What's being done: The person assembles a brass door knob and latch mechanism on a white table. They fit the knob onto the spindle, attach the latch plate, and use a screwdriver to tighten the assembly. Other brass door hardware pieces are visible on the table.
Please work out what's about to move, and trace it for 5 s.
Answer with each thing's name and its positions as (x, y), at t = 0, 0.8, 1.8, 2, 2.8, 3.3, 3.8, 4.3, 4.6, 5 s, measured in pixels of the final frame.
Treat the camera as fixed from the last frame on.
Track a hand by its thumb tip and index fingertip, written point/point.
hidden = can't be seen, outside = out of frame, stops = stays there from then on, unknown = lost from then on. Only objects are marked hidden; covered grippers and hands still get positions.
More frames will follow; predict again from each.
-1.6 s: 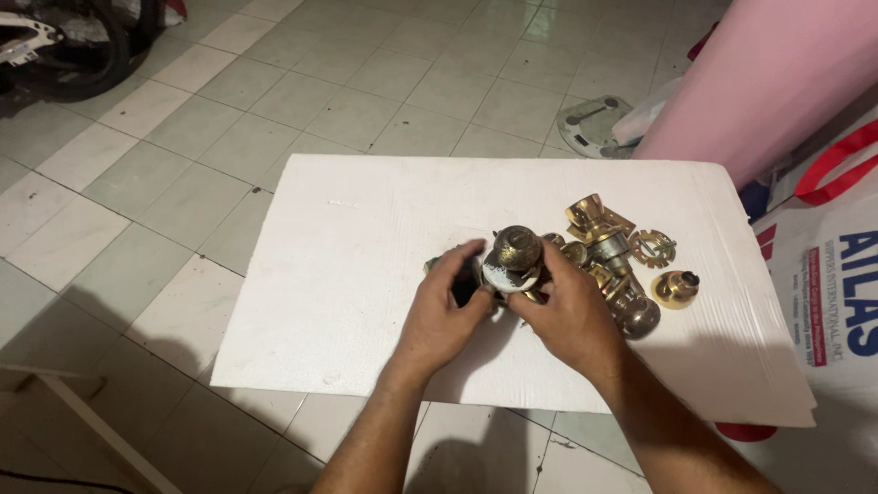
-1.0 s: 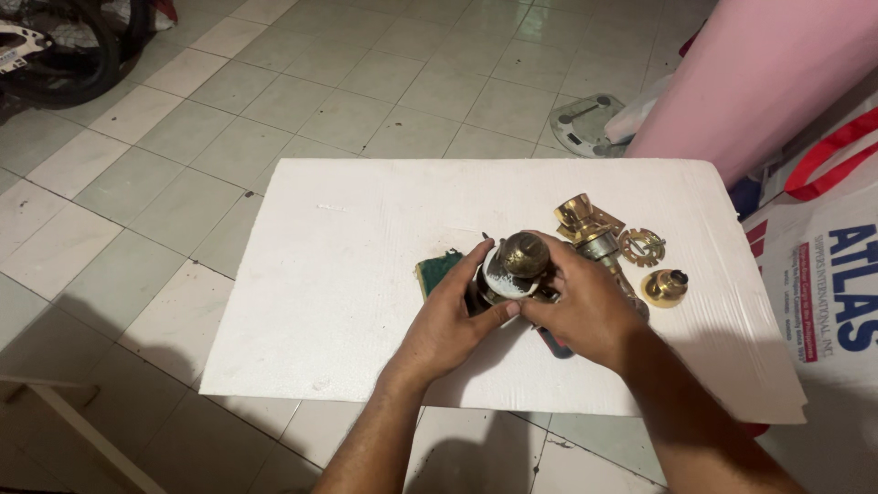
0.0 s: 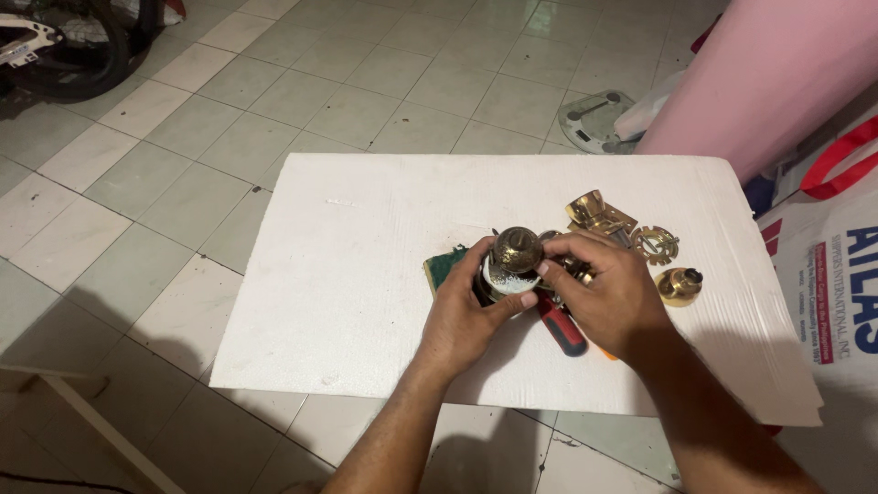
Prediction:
left hand: (536, 301)/(491, 240) (534, 293)/(510, 242) (539, 300)/(514, 250) (538, 300)/(515, 251) (543, 294)/(501, 228) (543, 293)/(497, 234) (546, 293)/(500, 235) stops
right hand: (545, 270)/(541, 255) (515, 272)/(520, 222) (518, 270)/(522, 216) (517, 271)/(517, 211) (549, 261)/(541, 250) (546, 263)/(538, 246) (543, 264)/(541, 252) (542, 262)/(543, 246) (543, 267)/(543, 252) (539, 268)/(540, 255)

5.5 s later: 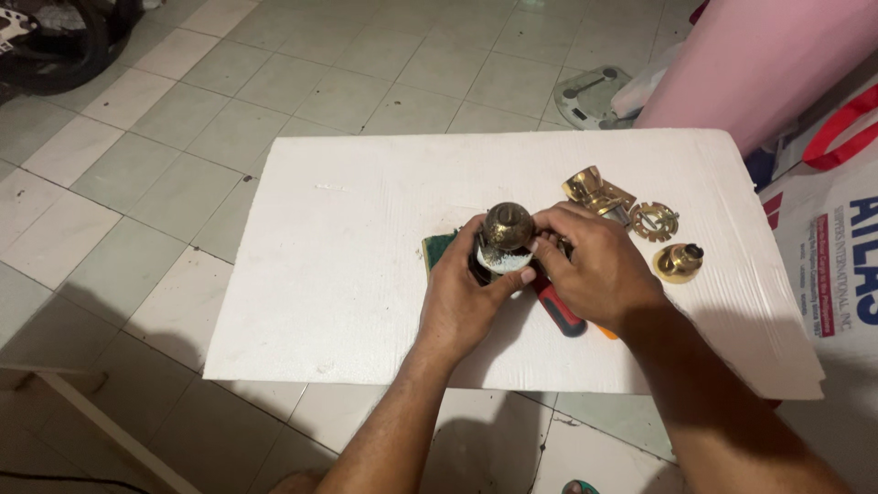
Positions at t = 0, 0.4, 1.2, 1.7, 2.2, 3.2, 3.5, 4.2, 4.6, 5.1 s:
brass door knob assembly with white ring: (505, 239) (504, 240) (506, 239) (506, 242) (507, 241) (490, 262) (502, 246) (510, 246) (518, 247) (509, 251)
left hand: (536, 273)/(496, 217) (535, 273)/(497, 218) (536, 272)/(489, 216) (537, 275)/(493, 218) (537, 274)/(495, 219) (525, 270)/(499, 228) (530, 270)/(493, 219) (527, 289)/(490, 224) (517, 296)/(487, 237) (524, 300)/(496, 227)
right hand: (537, 243)/(532, 234) (534, 249)/(529, 231) (536, 247)/(534, 235) (536, 251)/(534, 235) (539, 250)/(536, 239) (496, 250)/(485, 234) (494, 265)/(499, 187) (545, 249)/(553, 223) (541, 244)/(527, 233) (542, 242)/(527, 230)

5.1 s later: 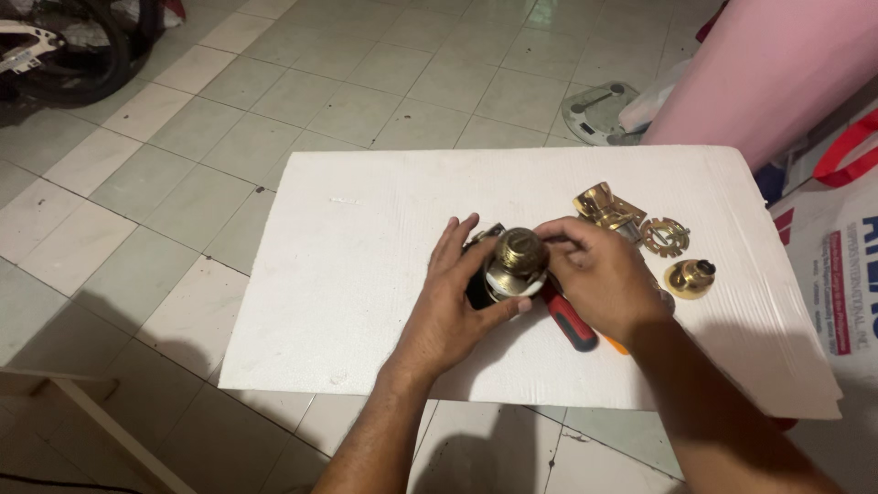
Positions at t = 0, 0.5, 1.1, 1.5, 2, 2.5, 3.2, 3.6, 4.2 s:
brass door knob assembly with white ring: (516, 265) (498, 255) (506, 259) (510, 263) (514, 262) (512, 265) (501, 271) (502, 284) (507, 287)
red and gray screwdriver: (562, 313) (562, 313) (704, 198) (675, 193) (641, 200) (645, 197) (690, 168) (694, 150) (668, 178)
left hand: (531, 313)/(504, 240) (534, 294)/(493, 243) (534, 297)/(497, 242) (538, 301)/(503, 248) (542, 301)/(497, 243) (541, 302)/(494, 243) (532, 308)/(495, 255) (528, 319)/(499, 265) (531, 325)/(499, 265)
right hand: (548, 256)/(534, 244) (555, 344)/(582, 325) (749, 192)/(775, 146) (729, 172)/(748, 109) (688, 166)/(707, 111) (666, 165)/(697, 111) (655, 192)/(679, 128) (584, 209)/(612, 144) (594, 239)/(582, 166)

